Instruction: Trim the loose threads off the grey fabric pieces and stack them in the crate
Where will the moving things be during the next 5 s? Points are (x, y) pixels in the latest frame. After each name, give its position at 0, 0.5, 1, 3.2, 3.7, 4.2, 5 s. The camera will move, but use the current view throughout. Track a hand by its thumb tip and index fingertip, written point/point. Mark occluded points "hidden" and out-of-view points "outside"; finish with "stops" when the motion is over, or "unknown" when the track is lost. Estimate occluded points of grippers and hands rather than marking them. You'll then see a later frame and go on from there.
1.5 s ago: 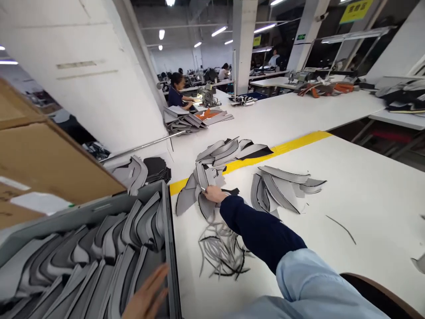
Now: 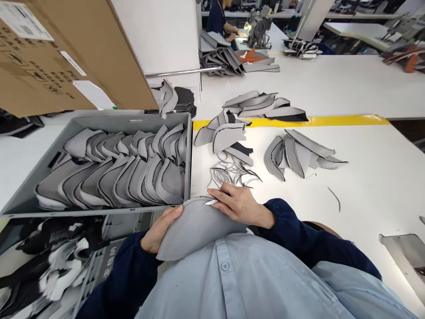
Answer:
grey fabric piece: (198, 228) (198, 225) (203, 218) hidden hidden hidden (82, 142)
grey fabric piece: (227, 136) (227, 136) (227, 136) (227, 136) (227, 136) (223, 140) (199, 192)
small thread snips: (212, 202) (215, 198) (212, 197) hidden hidden hidden (225, 195)
left hand: (187, 206)/(188, 217) (188, 204)/(186, 216) (193, 212)/(203, 200) unknown

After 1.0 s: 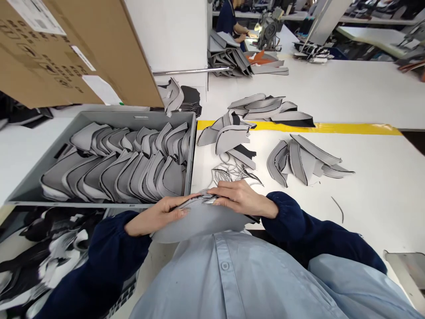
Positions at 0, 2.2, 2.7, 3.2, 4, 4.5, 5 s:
grey fabric piece: (201, 221) hidden hidden hidden (87, 136) stops
grey fabric piece: (231, 138) (231, 138) (231, 138) (226, 142) (199, 193) (204, 221) (208, 221)
small thread snips: (211, 200) hidden hidden hidden (225, 198) (219, 197) (222, 199)

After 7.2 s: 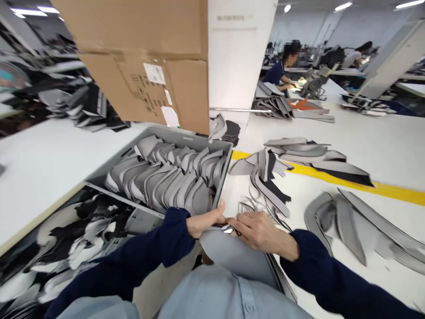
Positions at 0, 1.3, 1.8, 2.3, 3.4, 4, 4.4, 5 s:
grey fabric piece: (265, 165) (265, 165) (261, 161) (242, 211) (215, 255) (218, 253) (223, 249) (226, 254)
small thread snips: (228, 229) (251, 179) (262, 191) (280, 212) (249, 238) (253, 236) (247, 239) (240, 241)
right hand: (232, 231)/(227, 222) (251, 178)/(253, 177) (260, 162)/(262, 163) (282, 215)/(279, 216) (252, 244)/(245, 228) (257, 244)/(247, 229) (253, 244)/(244, 228) (242, 247)/(240, 232)

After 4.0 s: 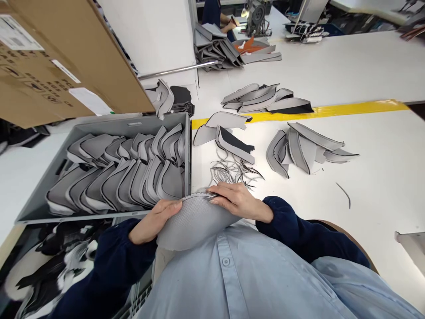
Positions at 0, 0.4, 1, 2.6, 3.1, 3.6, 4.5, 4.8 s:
grey fabric piece: (196, 222) (202, 216) (207, 218) hidden hidden (103, 141) stops
grey fabric piece: (234, 144) (234, 144) (234, 144) (234, 144) (226, 140) (216, 133) (204, 212) (209, 221)
small thread snips: (210, 197) (204, 201) (197, 207) hidden hidden hidden (224, 189) (224, 184)
left hand: (187, 203)/(178, 220) (187, 210)/(194, 209) (181, 228)/(196, 221) unknown
right hand: (212, 202)/(206, 192) (207, 204)/(202, 193) (197, 211)/(197, 198) unknown

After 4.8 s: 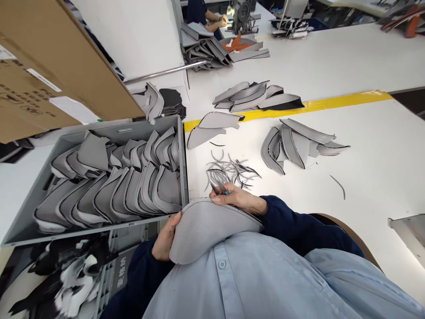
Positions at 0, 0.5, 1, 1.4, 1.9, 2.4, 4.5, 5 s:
grey fabric piece: (207, 228) (207, 223) (208, 221) (209, 219) (214, 217) (211, 222) hidden hidden
grey fabric piece: (220, 121) (220, 121) (220, 121) (220, 121) (220, 121) (220, 121) (216, 124) (213, 127)
small thread snips: (220, 189) (214, 197) (215, 194) (215, 192) (211, 197) (199, 205) hidden hidden
left hand: (182, 211)/(190, 219) (182, 205)/(185, 217) (187, 204)/(190, 219) (193, 207)/(176, 222) (198, 213)/(196, 223) (198, 218)/(195, 223) (108, 141)/(107, 147) (96, 142)/(92, 146)
right hand: (211, 198)/(214, 201) (214, 201)/(213, 190) (216, 198)/(216, 192) (216, 197)/(213, 192) (213, 203)/(215, 191) (202, 212)/(205, 198) (214, 117)/(216, 116) (216, 116)/(217, 117)

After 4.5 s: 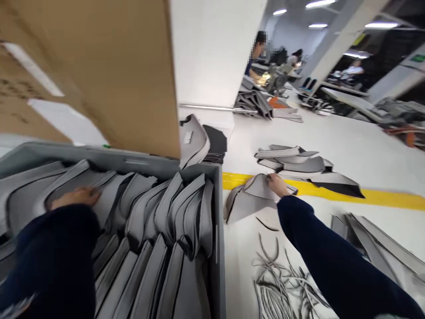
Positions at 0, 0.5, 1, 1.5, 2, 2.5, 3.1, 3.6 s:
grey fabric piece: (264, 187) (281, 208) hidden hidden hidden hidden hidden hidden
left hand: (108, 183)/(99, 188) (85, 183)/(72, 185) outside unknown
right hand: (264, 177)/(266, 176) (294, 196)/(290, 194) outside unknown

